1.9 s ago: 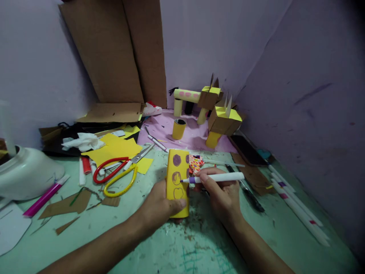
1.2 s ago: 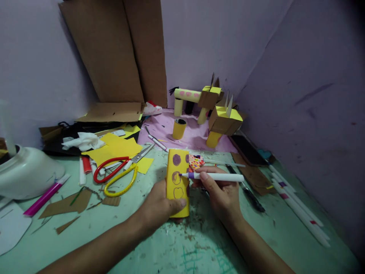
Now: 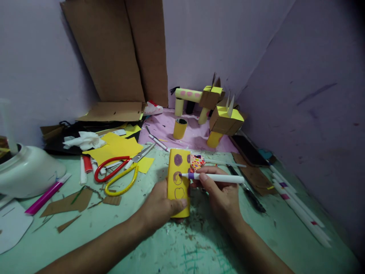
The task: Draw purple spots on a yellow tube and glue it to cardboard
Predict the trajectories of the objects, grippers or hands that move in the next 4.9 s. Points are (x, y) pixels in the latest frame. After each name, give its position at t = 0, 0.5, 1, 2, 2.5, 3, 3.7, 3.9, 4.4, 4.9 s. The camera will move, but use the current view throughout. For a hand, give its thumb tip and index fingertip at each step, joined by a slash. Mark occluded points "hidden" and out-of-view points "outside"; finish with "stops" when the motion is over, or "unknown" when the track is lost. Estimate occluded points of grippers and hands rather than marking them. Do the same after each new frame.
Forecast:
white marker with purple tip: (213, 177) (212, 183) (212, 181) (213, 182) (214, 183) (208, 186) (212, 182) (211, 184) (211, 182) (210, 185)
right hand: (198, 173)/(196, 173) (197, 183)/(197, 183) (199, 178)/(200, 177) (200, 177)/(199, 177) (200, 178)/(199, 180) (197, 180)/(195, 182) (198, 178)/(196, 180) (199, 178)/(197, 181) (199, 176)/(197, 177) (199, 178)/(197, 183)

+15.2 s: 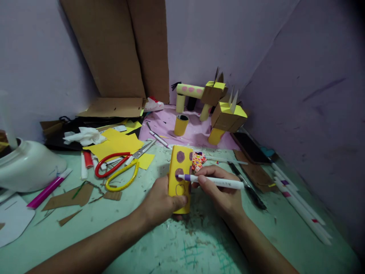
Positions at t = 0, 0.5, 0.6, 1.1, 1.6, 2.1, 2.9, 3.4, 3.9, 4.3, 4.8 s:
right hand: (197, 176)/(196, 179) (200, 176)/(199, 182) (200, 176)/(200, 183) (203, 175)/(203, 181) (200, 177)/(200, 183) (204, 172)/(202, 176) (200, 172)/(198, 175) (203, 172)/(201, 175) (200, 175)/(199, 179) (200, 175)/(199, 179) (203, 173)/(202, 178)

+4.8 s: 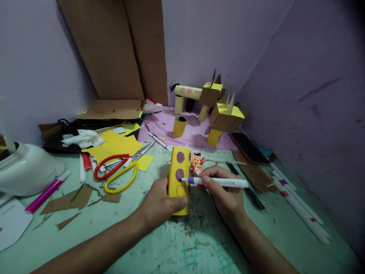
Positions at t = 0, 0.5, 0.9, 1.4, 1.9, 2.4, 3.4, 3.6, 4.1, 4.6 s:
yellow tube with purple spots: (180, 181) (180, 181) (180, 181) (177, 176) (190, 176) (184, 173) stops
white marker with purple tip: (214, 182) (215, 182) (214, 179) (207, 166) (214, 164) (242, 162) (224, 163) (224, 163) (229, 164) (229, 166)
left hand: (194, 200)/(185, 188) (194, 200)/(186, 188) (193, 200)/(185, 188) (194, 194)/(186, 182) (197, 201)/(196, 184) (185, 191)/(188, 187) (177, 186)/(186, 185) (177, 187)/(186, 185) (180, 188)/(185, 186) (183, 189)/(185, 186)
right hand: (201, 174)/(200, 179) (201, 175)/(200, 180) (200, 175)/(199, 180) (195, 167)/(200, 158) (190, 173)/(201, 156) (244, 154)/(226, 157) (229, 154)/(216, 160) (229, 154)/(217, 160) (232, 156)/(220, 161) (230, 159)/(219, 163)

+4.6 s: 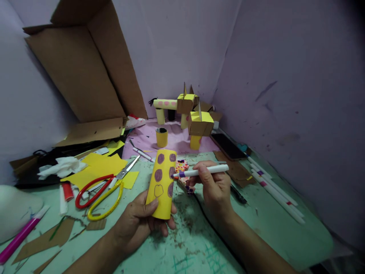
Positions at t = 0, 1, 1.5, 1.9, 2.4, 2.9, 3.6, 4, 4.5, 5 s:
white marker with purple tip: (201, 171) (203, 169) (203, 169) (202, 171) (203, 171) (203, 170) (210, 165) (208, 164) (208, 165) (206, 168)
left hand: (163, 201)/(167, 197) (162, 203)/(167, 198) (160, 203)/(167, 198) (161, 203)/(167, 198) (161, 203)/(168, 197) (163, 203)/(168, 199) (168, 209)/(171, 203) (168, 208)/(171, 203) (168, 209)/(171, 204) (171, 206)/(170, 196)
right hand: (200, 165)/(194, 170) (203, 163)/(196, 167) (202, 164)/(196, 168) (202, 165)/(196, 170) (202, 166)/(196, 171) (203, 164)/(197, 167) (213, 160)/(205, 161) (208, 160)/(201, 162) (208, 161)/(200, 163) (205, 164)/(198, 167)

